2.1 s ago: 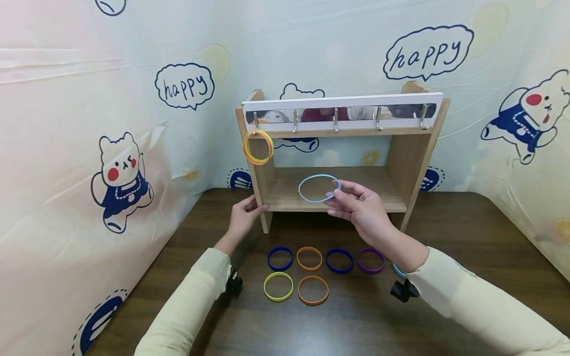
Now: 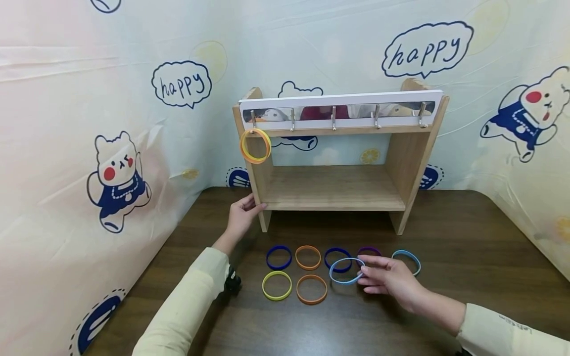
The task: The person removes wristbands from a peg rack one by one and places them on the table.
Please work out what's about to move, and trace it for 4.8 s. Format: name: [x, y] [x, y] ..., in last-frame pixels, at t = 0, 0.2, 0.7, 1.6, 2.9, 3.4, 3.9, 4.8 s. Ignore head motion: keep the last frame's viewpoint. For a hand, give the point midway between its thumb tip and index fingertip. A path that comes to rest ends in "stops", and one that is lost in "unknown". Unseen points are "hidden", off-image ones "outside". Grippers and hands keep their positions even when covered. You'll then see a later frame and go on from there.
light blue wristband: [347, 271] [349, 275] [349, 284] [348, 287] stops
right hand: [352, 264] [352, 268] [353, 276] [352, 284] [351, 277] [332, 234] [305, 197] [266, 160]

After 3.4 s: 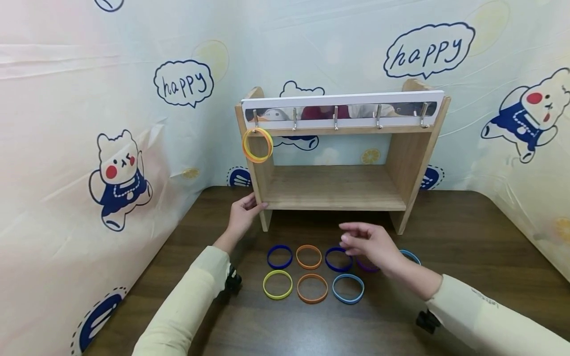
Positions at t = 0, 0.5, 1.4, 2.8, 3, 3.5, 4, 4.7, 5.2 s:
orange wristband: [257, 146] [257, 146] [257, 146] [254, 146] [252, 145] [254, 147] [265, 160] [293, 183] [319, 206]
right hand: [333, 233] [307, 197] [268, 159] [258, 148] [257, 145] [260, 147] [273, 158] [300, 177] [325, 199]

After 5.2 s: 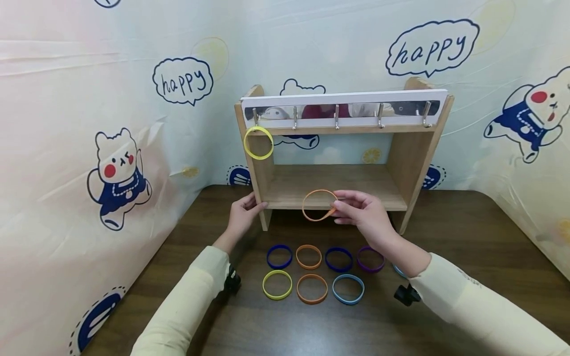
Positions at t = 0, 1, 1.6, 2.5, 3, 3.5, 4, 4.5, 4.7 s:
orange wristband: [320, 206] [364, 248] [385, 271] [388, 289] stops
right hand: [326, 199] [370, 243] [390, 267] [392, 286] [391, 289] [391, 290] [392, 284] [379, 257] [367, 240]

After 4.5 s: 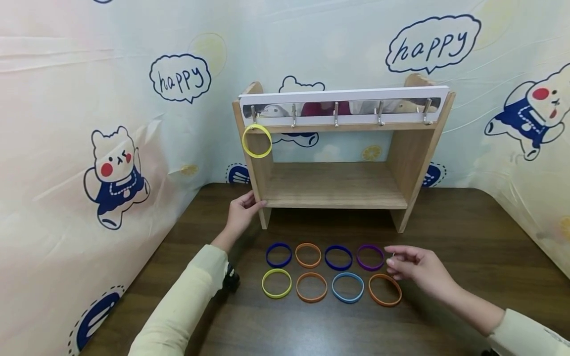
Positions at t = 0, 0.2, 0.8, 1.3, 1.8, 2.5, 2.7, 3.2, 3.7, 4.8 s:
yellow wristband: [257, 140] [257, 140] [257, 140] [257, 140] [257, 140] [257, 140] [256, 141] [255, 141] [250, 143] [307, 182]
right hand: [379, 256] [366, 239] [326, 191] [291, 170] [269, 153] [258, 147] [259, 148] [259, 144] [256, 146] [312, 180]

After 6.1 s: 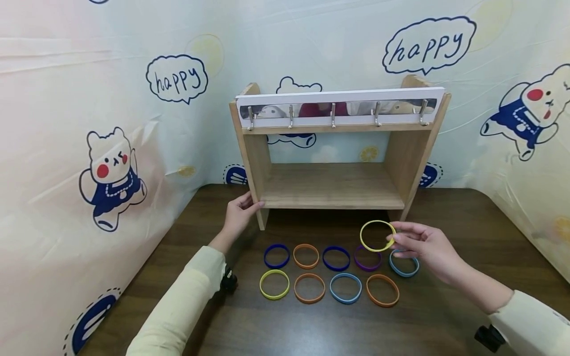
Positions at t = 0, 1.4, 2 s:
yellow wristband: [378, 236] [425, 287] [424, 292]
right hand: [384, 233] [434, 283] [433, 289]

